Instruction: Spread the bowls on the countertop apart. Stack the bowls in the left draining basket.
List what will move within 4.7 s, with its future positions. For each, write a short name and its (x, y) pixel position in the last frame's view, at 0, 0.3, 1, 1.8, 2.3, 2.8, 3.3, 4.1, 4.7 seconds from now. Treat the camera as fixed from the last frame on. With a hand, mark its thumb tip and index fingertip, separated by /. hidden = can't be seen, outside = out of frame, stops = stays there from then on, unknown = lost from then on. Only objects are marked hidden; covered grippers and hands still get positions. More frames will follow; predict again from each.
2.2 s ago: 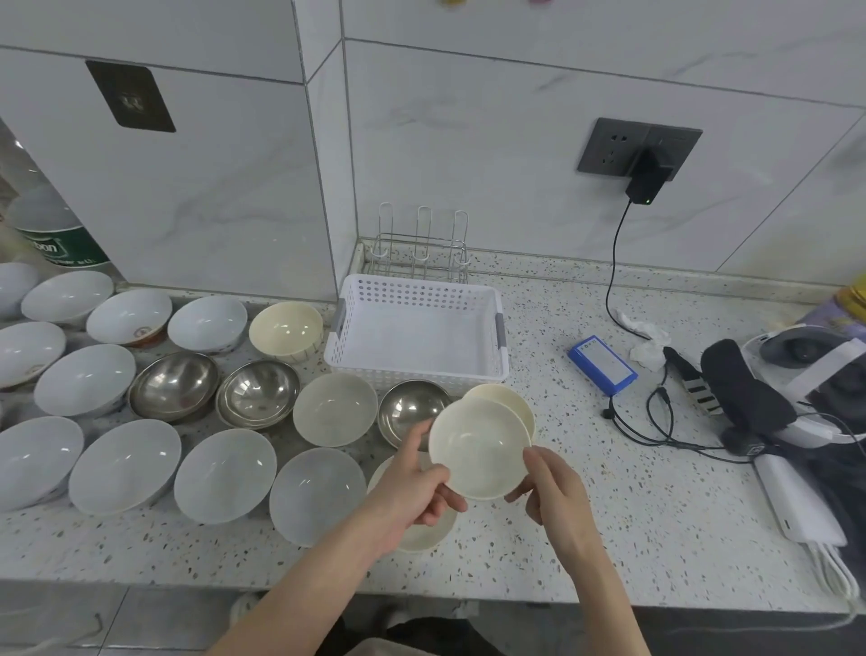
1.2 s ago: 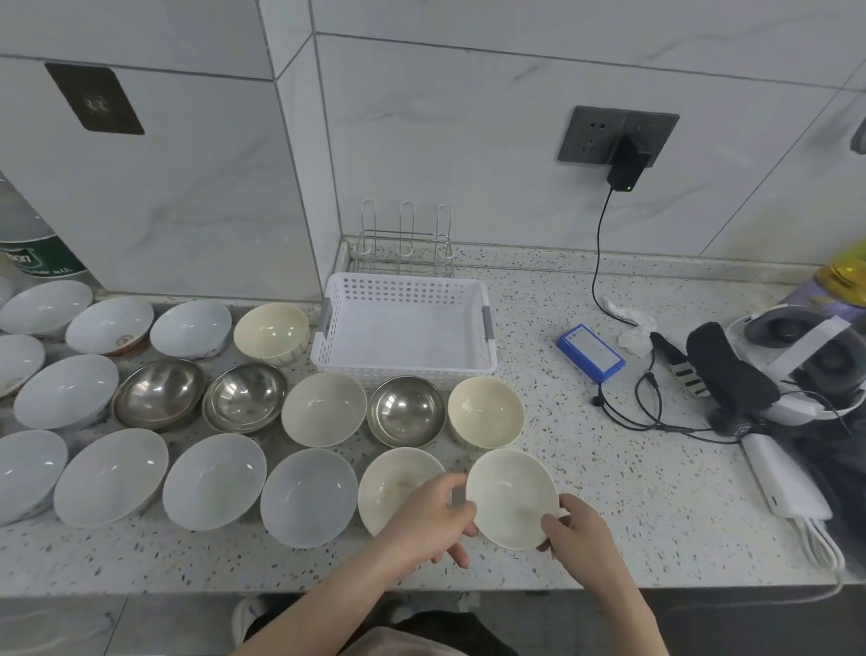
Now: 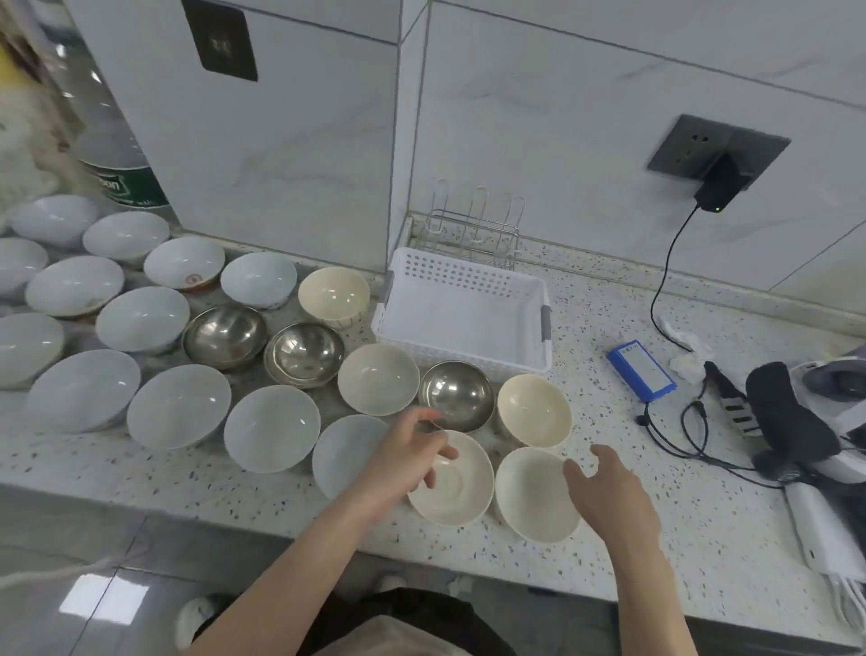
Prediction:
left hand: (442, 433)/(443, 415) (275, 405)/(279, 392) outside outside outside outside outside outside outside
right hand: (567, 455)/(591, 439) (417, 408)/(433, 393) outside outside outside outside outside outside outside

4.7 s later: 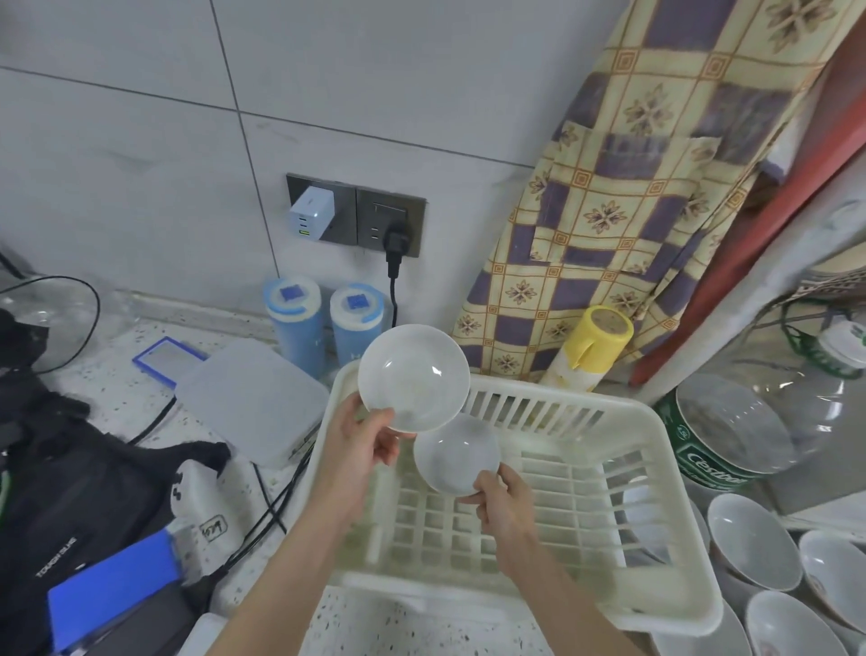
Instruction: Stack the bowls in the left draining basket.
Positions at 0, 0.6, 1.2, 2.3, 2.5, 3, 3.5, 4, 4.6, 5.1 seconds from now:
white ceramic bowl: (413, 377) (419, 386) (442, 415) (449, 450) (446, 449) (445, 445) stops
white bowl with red pattern: (457, 454) (448, 456) (448, 472) hidden hidden hidden hidden hidden hidden hidden
left hand: (393, 412)/(395, 396) (396, 413)/(399, 401) (409, 435)/(414, 422) (454, 490)/(415, 409) (451, 485)/(406, 411) (448, 479)/(408, 409) (427, 453)/(423, 433) (538, 639)/(551, 647) outside outside
right hand: (481, 484)/(478, 467) (465, 482)/(463, 462) (490, 455)/(485, 444) (483, 469)/(474, 447) (478, 465)/(471, 447) (471, 460)/(479, 440) (512, 509)/(500, 482) outside outside outside

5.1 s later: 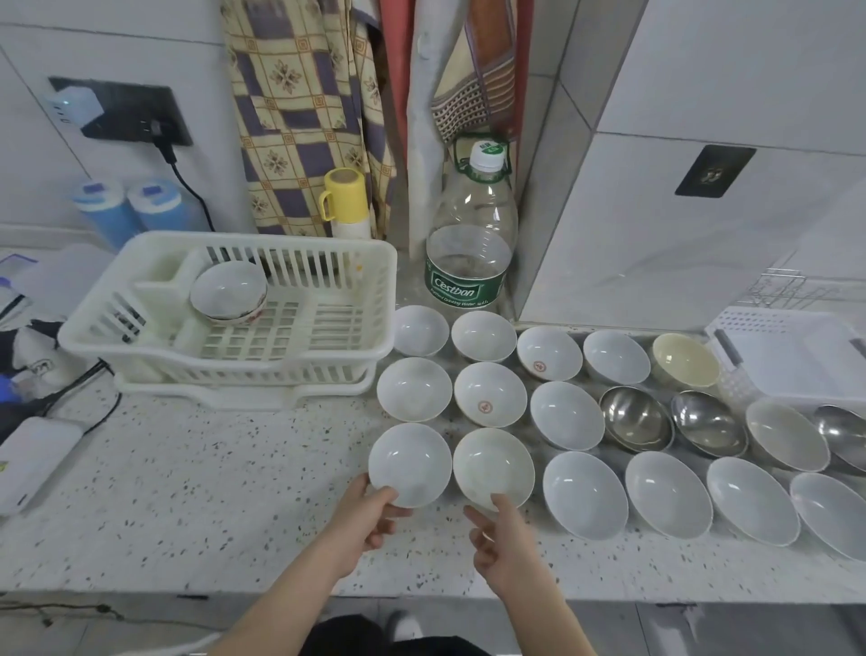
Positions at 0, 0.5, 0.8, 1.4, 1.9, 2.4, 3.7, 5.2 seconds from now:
white ceramic bowl: (410, 465) (405, 468) (358, 411) (180, 321) (119, 259) (157, 222) (169, 214) (212, 249)
off-white ceramic bowl: (494, 468) (491, 481) (458, 443) (305, 307) (227, 257) (215, 252) (201, 270) (183, 282)
left hand: (392, 494)/(386, 474) (371, 496)/(381, 469) (319, 440)/(339, 413) (149, 353)/(161, 333) (97, 290)/(104, 276) (143, 250)/(152, 244) (157, 239)/(158, 229) (183, 262)/(196, 256)
right hand: (487, 498)/(483, 501) (494, 521)/(489, 513) (460, 489)/(457, 478) (339, 353)/(329, 335) (262, 289)/(268, 274) (265, 284)/(246, 275) (259, 288)/(246, 293) (266, 277)/(276, 281)

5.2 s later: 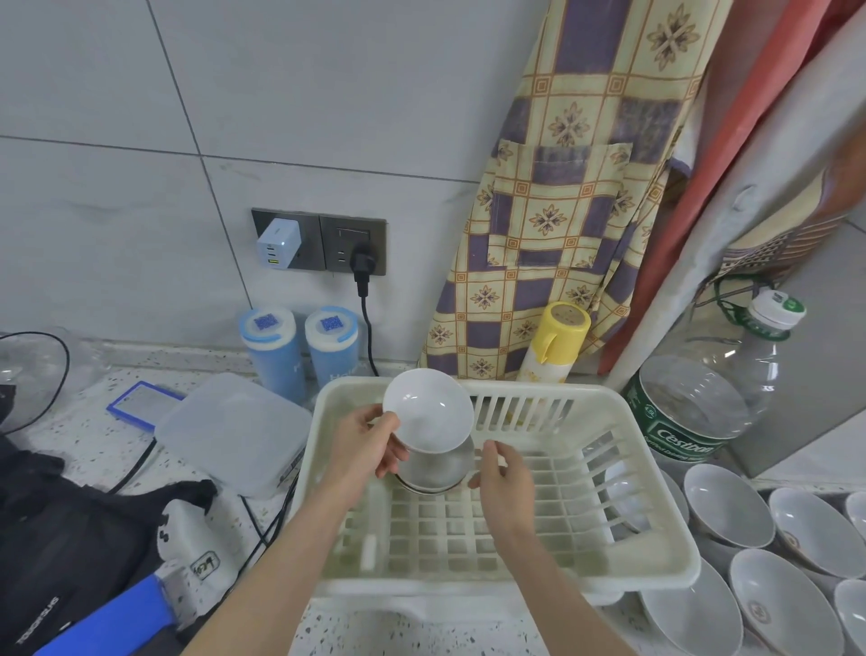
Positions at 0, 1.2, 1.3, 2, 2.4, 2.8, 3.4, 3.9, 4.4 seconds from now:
white ceramic bowl: (428, 410) (434, 434) (434, 434) (433, 444) (433, 443) stops
left hand: (391, 424)/(404, 415) (394, 440)/(415, 415) (393, 440)/(412, 414) (389, 448)/(406, 431) (407, 438)/(404, 416) (434, 474)/(405, 406) (399, 453)/(391, 426) (627, 576)/(642, 594) (680, 647)/outside
right hand: (486, 441)/(483, 438) (470, 446)/(469, 439) (470, 447)/(470, 438) (470, 453)/(466, 432) (473, 456)/(467, 430) (468, 465)/(458, 459) (482, 478)/(502, 453) (699, 574)/(678, 556) outside

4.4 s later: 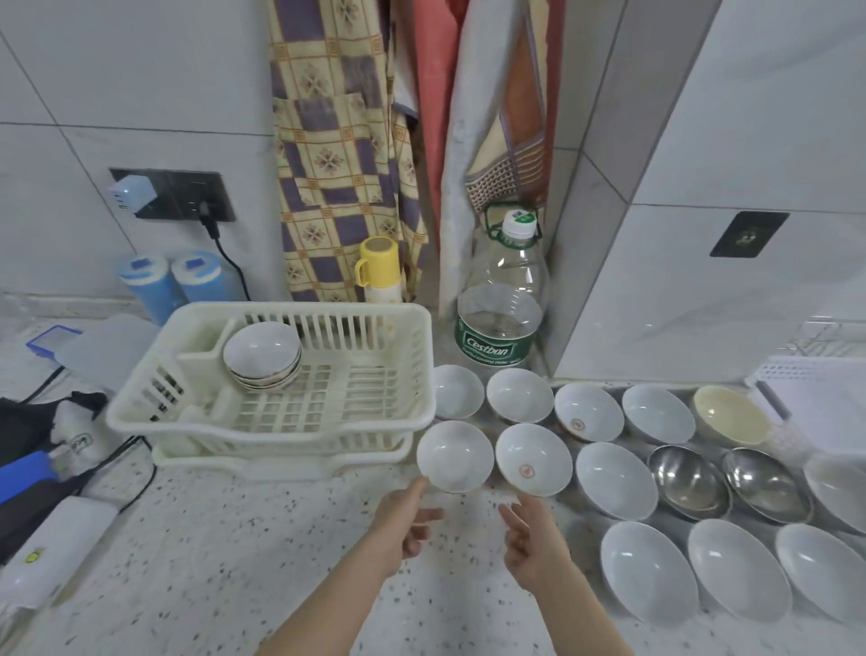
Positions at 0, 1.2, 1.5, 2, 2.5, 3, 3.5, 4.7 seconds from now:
white ceramic bowl: (455, 456) (439, 494) (379, 458) (253, 370) (243, 323) (266, 323) (265, 323) (307, 334)
white bowl with red emblem: (533, 459) (533, 455) (483, 388) (362, 343) (350, 361) (342, 365) (339, 362) (316, 374)
left hand: (428, 481)/(430, 496) (406, 524)/(415, 514) (347, 494)/(365, 483) (226, 402)/(238, 393) (218, 350)/(228, 350) (241, 351)/(252, 350) (242, 349)/(253, 346) (282, 353)/(291, 349)
right hand: (512, 494)/(505, 505) (539, 497)/(533, 491) (493, 434)/(487, 427) (378, 356)/(393, 344) (363, 377)/(377, 358) (353, 384)/(368, 362) (352, 376)/(353, 362) (339, 338)/(329, 342)

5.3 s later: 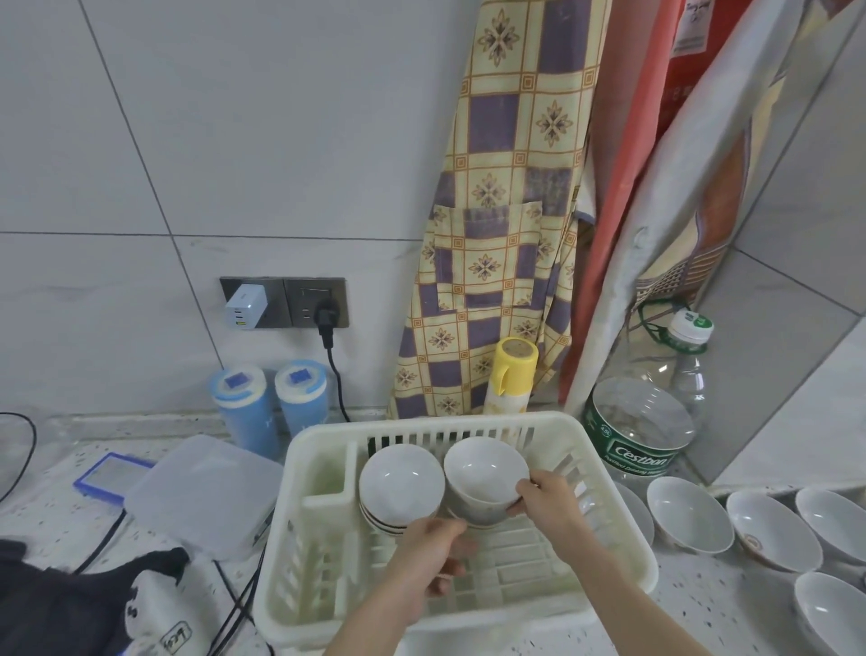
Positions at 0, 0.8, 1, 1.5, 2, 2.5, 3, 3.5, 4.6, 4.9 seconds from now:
white ceramic bowl: (635, 513) (635, 513) (635, 513) (635, 513) (635, 513) (635, 513) (609, 515) (619, 529) (563, 509) (446, 501)
white ceramic bowl: (690, 515) (690, 515) (690, 515) (690, 515) (690, 515) (690, 515) (680, 513) (691, 525) (761, 468) (639, 468)
left hand: (464, 524)/(464, 531) (492, 537)/(487, 512) (492, 531)/(486, 511) (489, 533)/(491, 529) (538, 516)/(551, 526) (695, 553)/(706, 563) (622, 548)/(613, 546) (630, 573)/(618, 556) (549, 556)/(550, 546) (437, 550)/(444, 544)
right hand: (524, 492)/(511, 495) (516, 496)/(508, 484) (514, 500)/(513, 481) (509, 497)/(515, 487) (605, 506)/(589, 504) (729, 546)/(717, 548) (706, 535)/(695, 544) (726, 562)/(709, 555) (798, 540)/(788, 525) (674, 522)/(659, 517)

